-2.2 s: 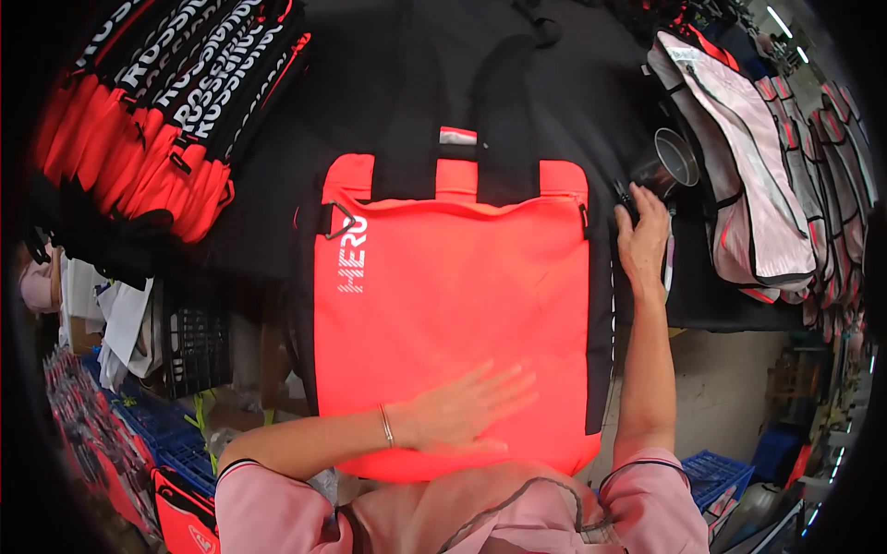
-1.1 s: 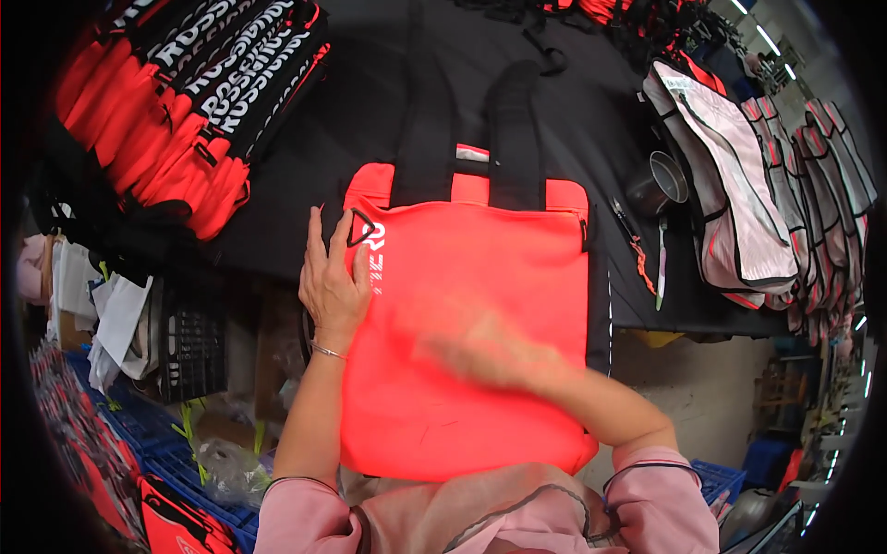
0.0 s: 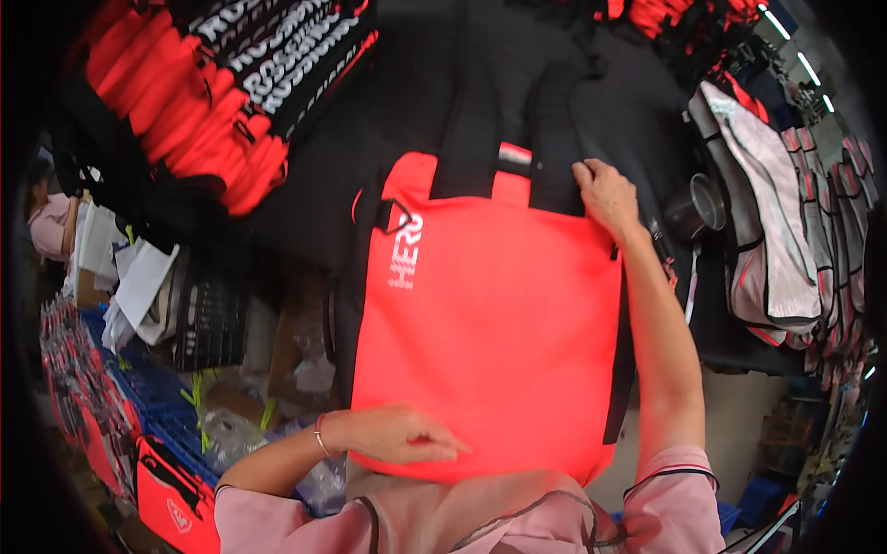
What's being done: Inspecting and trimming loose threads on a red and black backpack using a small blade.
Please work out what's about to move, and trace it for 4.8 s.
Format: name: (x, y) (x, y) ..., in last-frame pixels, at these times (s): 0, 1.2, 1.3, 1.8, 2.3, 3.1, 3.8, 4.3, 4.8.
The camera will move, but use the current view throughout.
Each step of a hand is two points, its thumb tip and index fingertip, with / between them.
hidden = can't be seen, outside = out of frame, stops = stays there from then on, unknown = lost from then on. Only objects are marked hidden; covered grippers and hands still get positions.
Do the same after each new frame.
red and black backpack: (492, 321) (490, 316) (489, 316) (504, 319) (501, 325) (505, 325) (504, 326) (512, 335) (502, 327)
thread snips with orange cord: (661, 249) (661, 249) (661, 249) (660, 225) (671, 256) (643, 280) (691, 291) (730, 293) (616, 325)
left hand: (440, 464)/(466, 453) (494, 208)/(499, 201) (489, 150)/(492, 136) (559, 98)/(562, 112) (600, 234)/(595, 253) (604, 236)/(594, 264) (594, 249)/(587, 264) (602, 323)/(588, 313) (556, 381)/(568, 357)
right hand: (577, 164)/(585, 165) (573, 143)/(565, 146) (572, 153)/(568, 158) (649, 223)/(660, 210) (665, 269)/(670, 263) (631, 286)/(648, 277) (676, 273)/(678, 262) (712, 270)/(700, 293) (585, 323)/(571, 335)

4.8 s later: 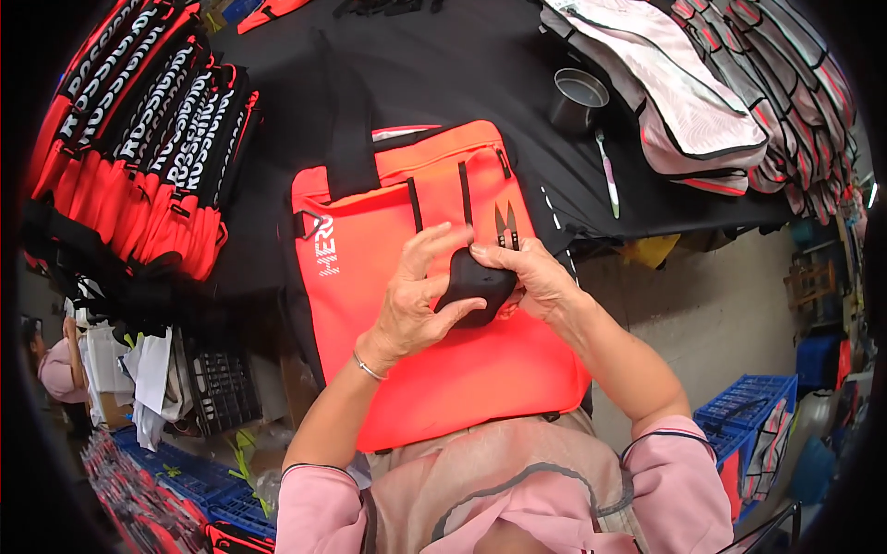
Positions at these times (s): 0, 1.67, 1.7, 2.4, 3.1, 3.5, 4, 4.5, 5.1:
thread snips with orange cord: (507, 233) (589, 314) (590, 324) (587, 381) (555, 349) (554, 347) (553, 404) (506, 297) (556, 314)
left hand: (479, 306)/(476, 279) (455, 388)/(474, 366) (444, 384)/(452, 357) (465, 330)/(472, 332) (510, 379)/(503, 360) (495, 373)/(496, 363) (483, 338)/(498, 346) (484, 339)/(492, 362) (486, 335)/(493, 354)
right hand: (478, 244)/(478, 261) (558, 321)/(565, 295) (557, 331)/(561, 309) (558, 393)/(566, 379) (528, 358)/(529, 349) (529, 356)/(528, 341) (532, 416)/(534, 380) (501, 306)/(501, 294) (533, 333)/(535, 309)

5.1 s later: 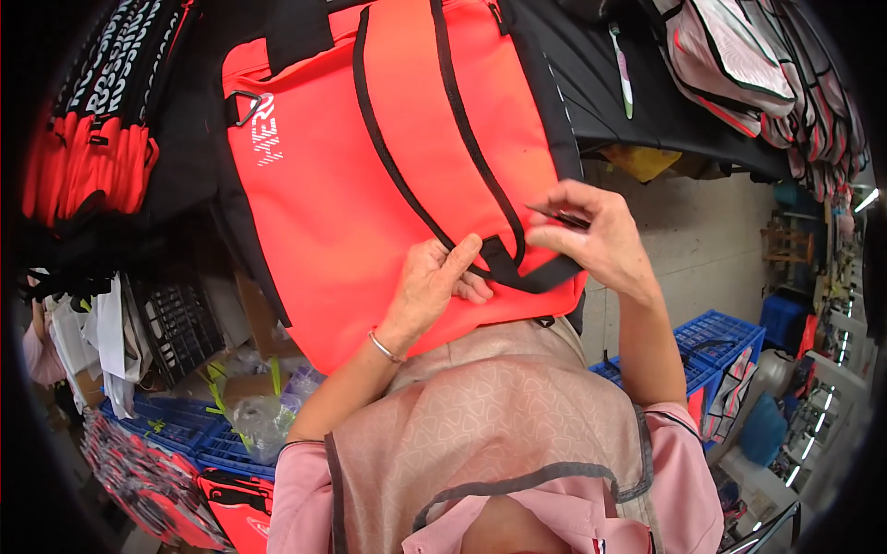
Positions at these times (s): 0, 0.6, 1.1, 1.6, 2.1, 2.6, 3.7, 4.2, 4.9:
thread snips with orange cord: (561, 217) (531, 199) (571, 236) (542, 267) (536, 264) (530, 262) (535, 237) (542, 214) (534, 248)
left hand: (471, 236)/(478, 260) (467, 260)/(464, 257) (458, 270)/(453, 277) (463, 264)/(456, 266) (462, 260)/(466, 262) (458, 259)/(472, 254) (491, 269)/(485, 250) (488, 267)/(487, 246) (486, 271)/(482, 259)
right hand: (532, 238)/(534, 208) (498, 210)/(508, 216) (557, 248)/(568, 218) (541, 280)/(556, 260) (536, 276)/(551, 258) (535, 274)/(546, 254) (534, 244)/(534, 231) (540, 225)/(542, 207) (538, 257)/(551, 241)

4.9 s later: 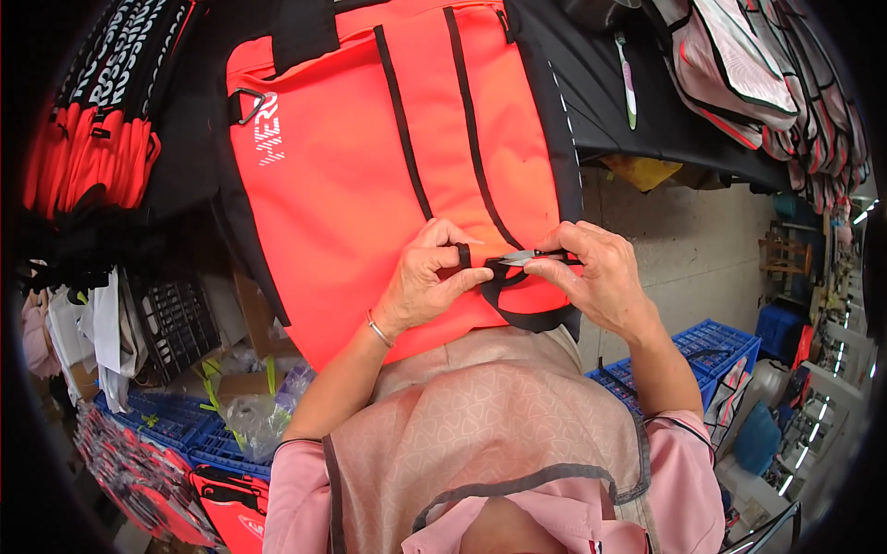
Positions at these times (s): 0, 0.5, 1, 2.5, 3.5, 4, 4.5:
thread snips with orange cord: (534, 256) (538, 257) (556, 298) (517, 304) (510, 302) (557, 274) (507, 301)
left hand: (484, 279)/(481, 266) (486, 282)/(489, 262) (486, 244)/(492, 241) (494, 255)/(471, 276) (493, 251)/(464, 269) (489, 245)/(467, 265) (491, 249)/(473, 265)
right hand: (537, 266)/(550, 250) (536, 267)/(550, 252) (532, 334)/(543, 268) (528, 291)/(509, 283) (525, 286)/(499, 277) (532, 293)/(532, 287) (521, 281)/(508, 274)

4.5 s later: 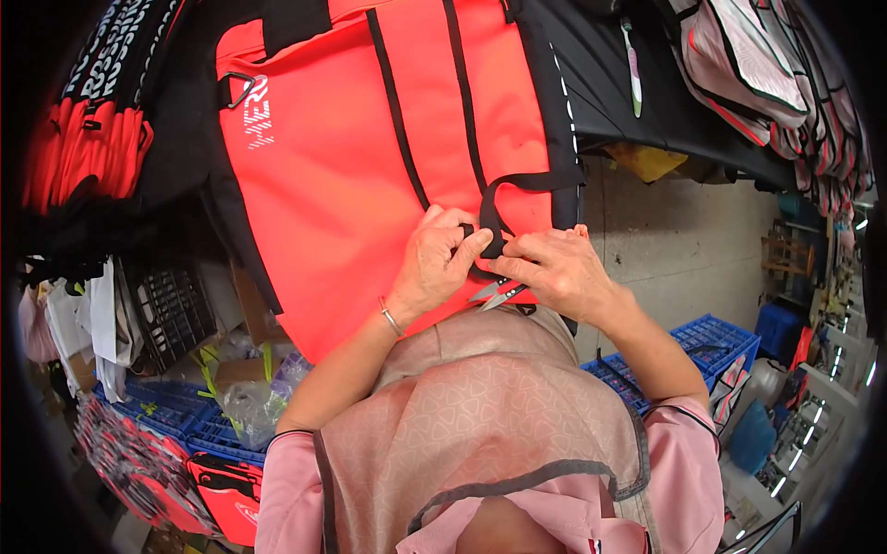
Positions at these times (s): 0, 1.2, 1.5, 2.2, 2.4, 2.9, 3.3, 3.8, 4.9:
red and black backpack: (392, 159) (392, 159) (393, 157) (397, 157) (399, 150) (381, 148) (388, 145) (380, 148) (414, 150)
thread snips with orange cord: (503, 291) (502, 295) (503, 288) (554, 301) (698, 237) (591, 145) (534, 36) (408, 39) outside
left hand: (488, 237)/(469, 253) (487, 226)/(467, 244) (486, 217)/(465, 238) (482, 221)/(466, 240) (515, 287)/(503, 283) (404, 133)/(405, 100) (456, 101)/(440, 54) (312, 109)/(292, 100) (309, 42)/(295, 23)
right hand: (517, 270)/(504, 263) (509, 274)/(494, 254) (505, 254)/(498, 241) (521, 311)/(527, 311) (658, 224)/(652, 220) (563, 133)/(549, 146) (496, 24)/(494, 42) (397, 21)/(403, 19) (376, 3)/(393, 7)

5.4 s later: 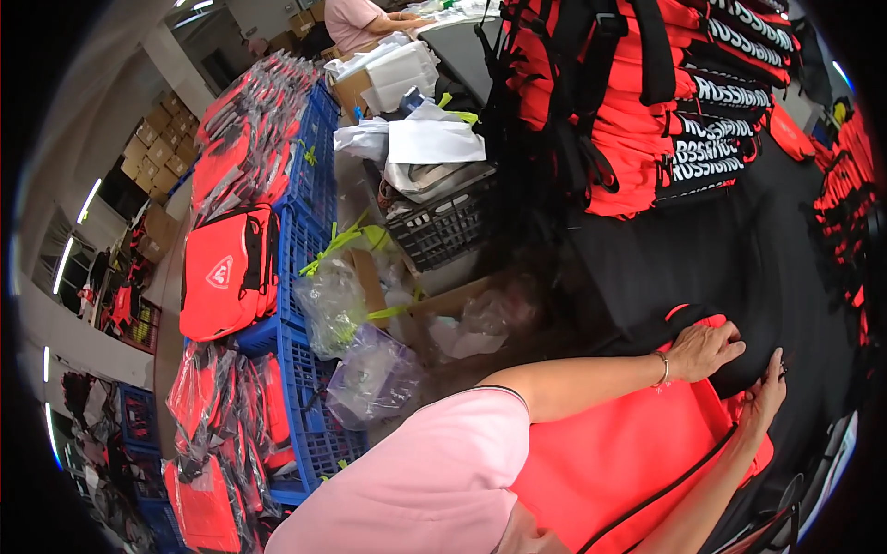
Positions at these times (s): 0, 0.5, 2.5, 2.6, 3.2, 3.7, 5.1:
red and black backpack: (638, 450) (635, 454) (648, 452) (648, 451) (650, 454) (640, 460) (633, 470)
thread snips with orange cord: (779, 374) (738, 444) (687, 479) (687, 473) (692, 514) (655, 525) (614, 523)
left hand: (740, 346)/(728, 335) (787, 291)/(762, 290) (625, 506)/(641, 480) (627, 505)/(642, 481) (643, 522)/(653, 510) (613, 504)/(632, 484) (598, 505)/(617, 497)
right hand: (777, 348)/(769, 368) (738, 424)/(732, 428) (674, 466)/(669, 477) (671, 465)/(665, 475) (696, 502)/(690, 496) (649, 524)/(669, 509) (610, 523)/(620, 523)

